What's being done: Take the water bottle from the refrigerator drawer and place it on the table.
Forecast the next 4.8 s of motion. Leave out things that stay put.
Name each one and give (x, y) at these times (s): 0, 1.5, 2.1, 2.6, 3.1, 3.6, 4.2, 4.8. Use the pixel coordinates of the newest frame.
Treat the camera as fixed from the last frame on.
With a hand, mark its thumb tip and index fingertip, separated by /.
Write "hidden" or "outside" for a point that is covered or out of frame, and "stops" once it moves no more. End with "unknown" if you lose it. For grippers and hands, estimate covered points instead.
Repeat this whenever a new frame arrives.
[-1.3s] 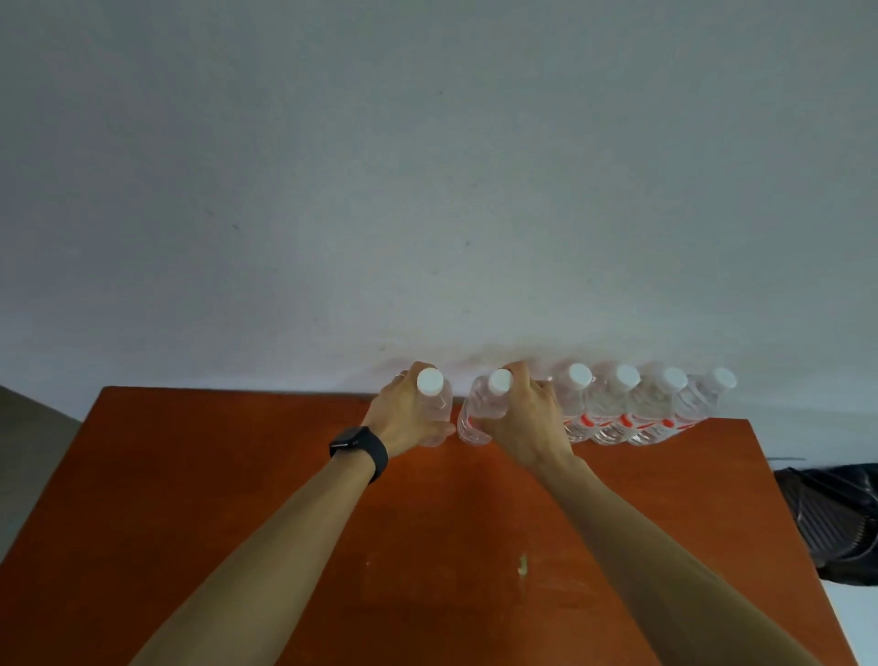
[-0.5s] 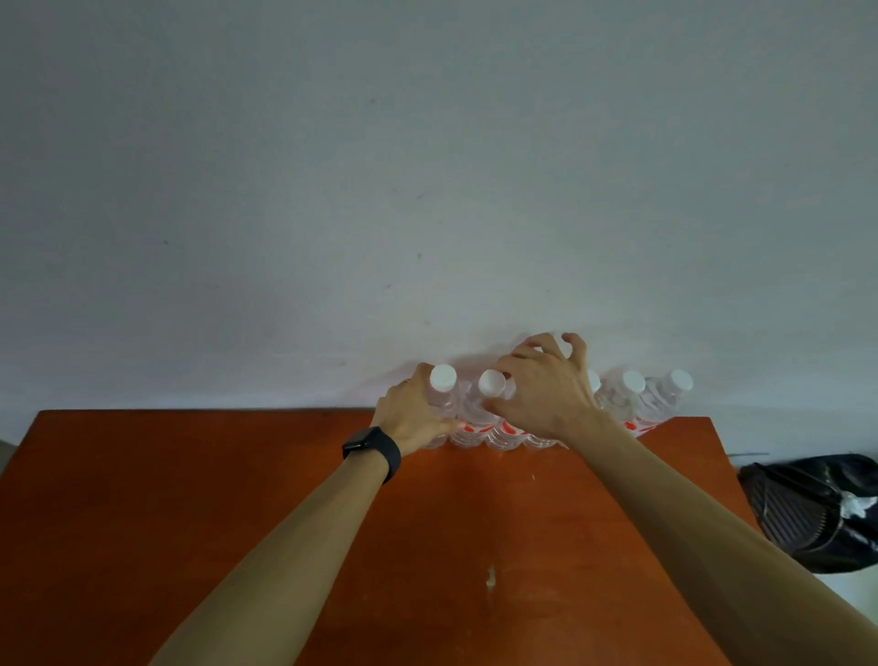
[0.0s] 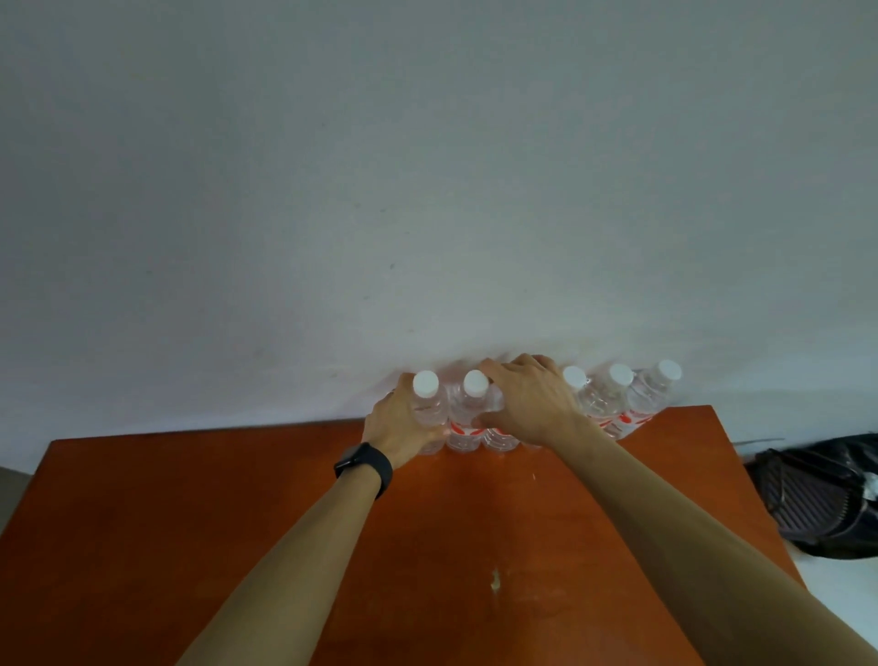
left hand: (453, 424)/(425, 384) outside unknown
right hand: (475, 415)/(483, 376) outside unknown

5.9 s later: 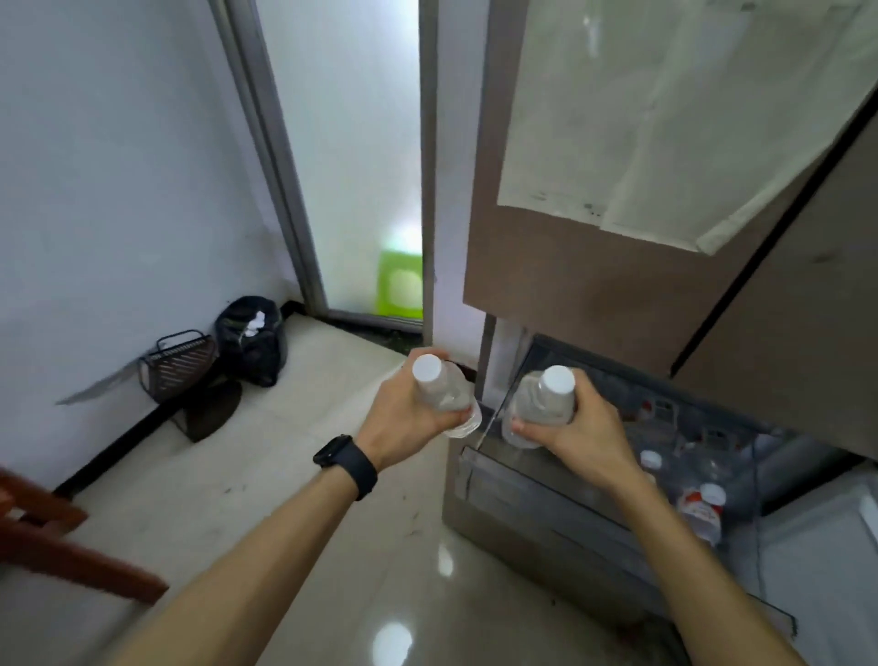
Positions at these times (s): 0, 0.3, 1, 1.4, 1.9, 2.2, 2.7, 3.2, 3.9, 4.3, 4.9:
clear water bottle with red label: (446, 394) (59, 506) outside outside outside outside outside outside outside outside hidden
clear water bottle with red label: (539, 406) (214, 472) outside outside outside outside outside outside outside outside hidden
left hand: (470, 417)/(449, 365) (112, 516)/(65, 460) outside outside outside outside outside outside outside outside outside
right hand: (516, 427)/(542, 378) (183, 511)/(223, 434) outside outside outside outside outside outside outside outside outside

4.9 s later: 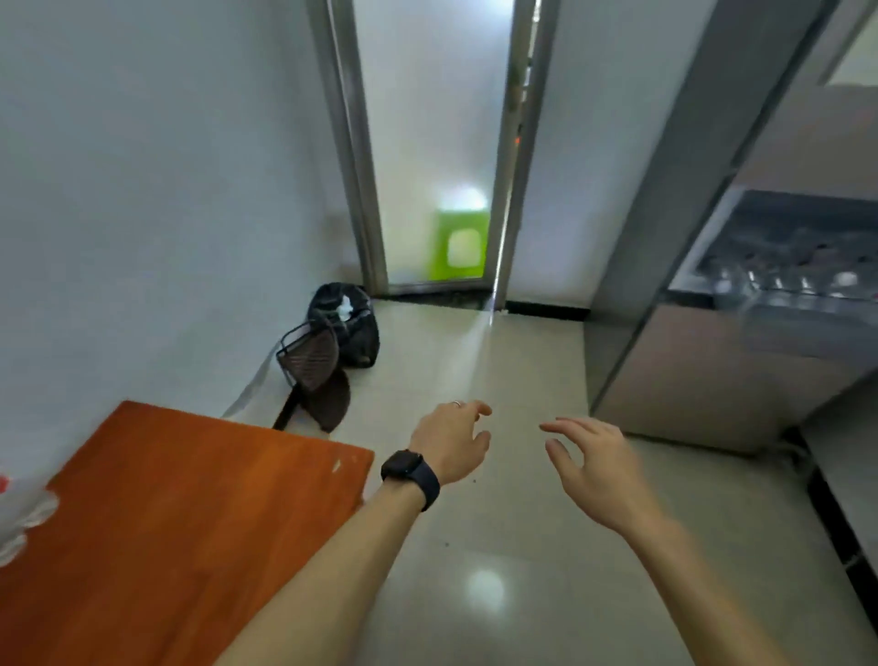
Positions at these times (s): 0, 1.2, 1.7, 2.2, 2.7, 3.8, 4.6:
clear water bottle with red label: hidden outside (851, 259) (862, 247) (865, 258) (850, 244) (695, 450)
clear water bottle with red label: hidden outside outside outside outside outside (686, 380)
left hand: (490, 427)/(489, 404) outside (859, 270)/(831, 287) (851, 256)/(840, 275) (861, 257)/(846, 252) (860, 261)/(826, 242) (660, 442)/(611, 437)
right hand: (550, 441)/(542, 428) outside outside outside outside outside (677, 410)/(636, 373)

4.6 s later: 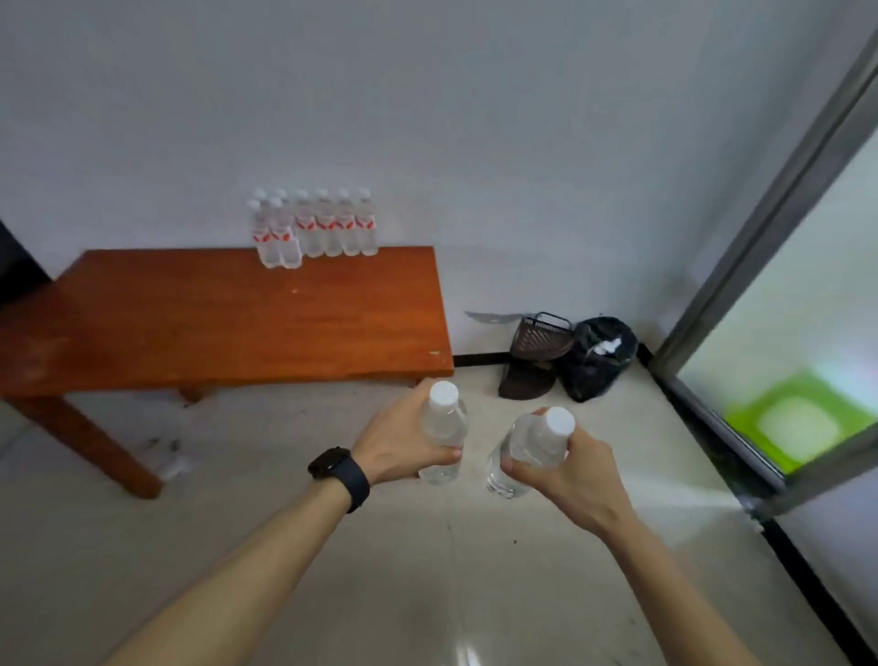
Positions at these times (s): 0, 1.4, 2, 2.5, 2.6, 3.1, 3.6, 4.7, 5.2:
clear water bottle with red label: (442, 433) (296, 213) (304, 210) (302, 197) (301, 197) (299, 197) (299, 196) hidden hidden
clear water bottle with red label: (530, 452) (320, 223) (322, 210) (323, 211) (322, 210) (321, 208) (323, 211) hidden hidden
left hand: (466, 450)/(451, 403) (311, 236)/(307, 217) (311, 235)/(302, 214) (299, 225)/(308, 199) (297, 225)/(307, 200) (296, 223)/(307, 197) (297, 219)/(309, 195) (533, 356)/(549, 359) outside
right hand: (506, 466)/(530, 427) (322, 240)/(331, 226) (318, 228)/(332, 214) (325, 230)/(338, 214) (320, 228)/(336, 214) (316, 224)/(336, 212) (316, 231)/(339, 216) (543, 390)/(555, 394) outside

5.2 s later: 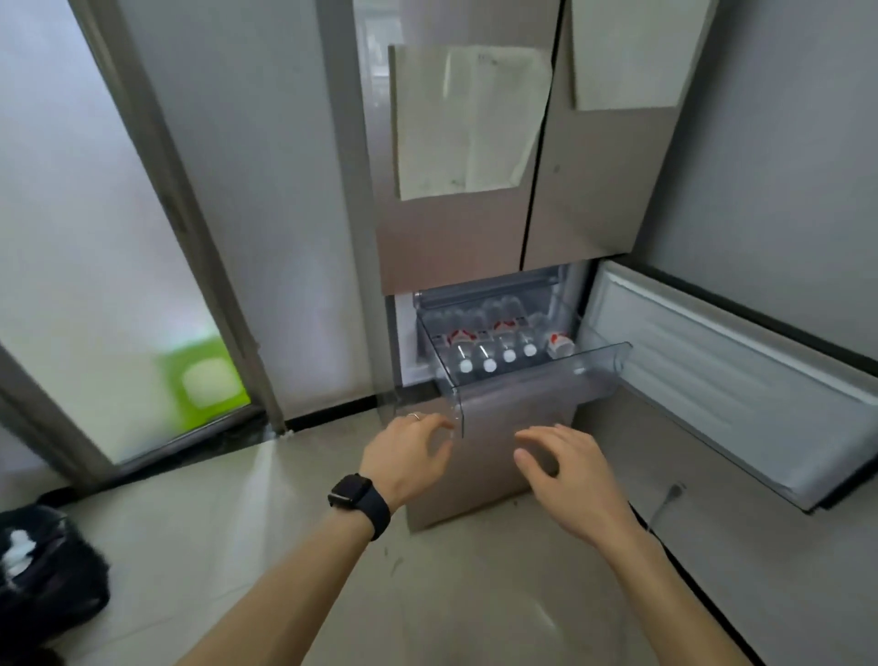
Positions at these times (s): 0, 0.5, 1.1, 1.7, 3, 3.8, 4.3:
clear water bottle with red label: (524, 334) (524, 334) (528, 325) (531, 313) (534, 335) (427, 346) outside
clear water bottle with red label: (558, 345) (558, 345) (558, 336) (554, 339) (570, 328) (473, 308) (172, 657)
left hand: (450, 436)/(455, 421) (526, 363)/(526, 356) (538, 338)/(529, 351) (530, 324)/(527, 338) (553, 350)/(528, 329) (444, 340)/(407, 333) outside
right hand: (520, 451)/(516, 433) (577, 359)/(581, 350) (558, 356)/(569, 348) (561, 353)/(564, 350) (562, 333)/(567, 319) (479, 328)/(457, 297) outside/(119, 658)

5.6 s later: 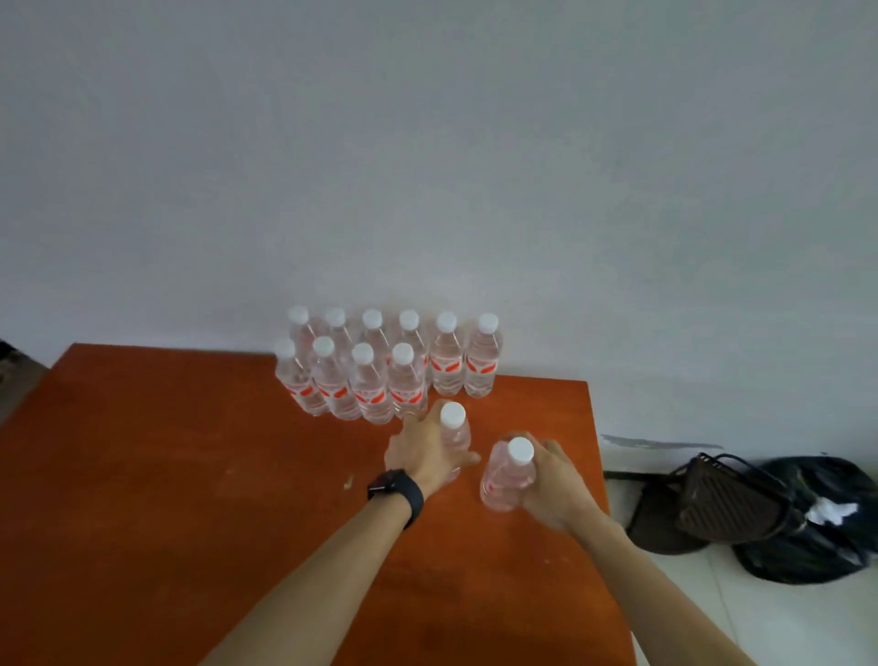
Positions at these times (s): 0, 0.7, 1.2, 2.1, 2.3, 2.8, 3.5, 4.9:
clear water bottle with red label: (453, 438) (458, 380) (445, 365) (446, 370) (447, 373) (460, 397) hidden hidden
clear water bottle with red label: (508, 474) (489, 385) (474, 370) (477, 371) (479, 374) (498, 401) hidden hidden
left hand: (487, 453)/(455, 408) (471, 397)/(446, 352) (458, 388)/(438, 331) (441, 389)/(443, 329) (444, 396)/(449, 328) (559, 485)/(573, 474) unknown
right hand: (503, 488)/(501, 437) (478, 406)/(494, 372) (466, 392)/(481, 346) (472, 388)/(492, 353) (464, 399)/(497, 355) (612, 560)/(615, 531) unknown

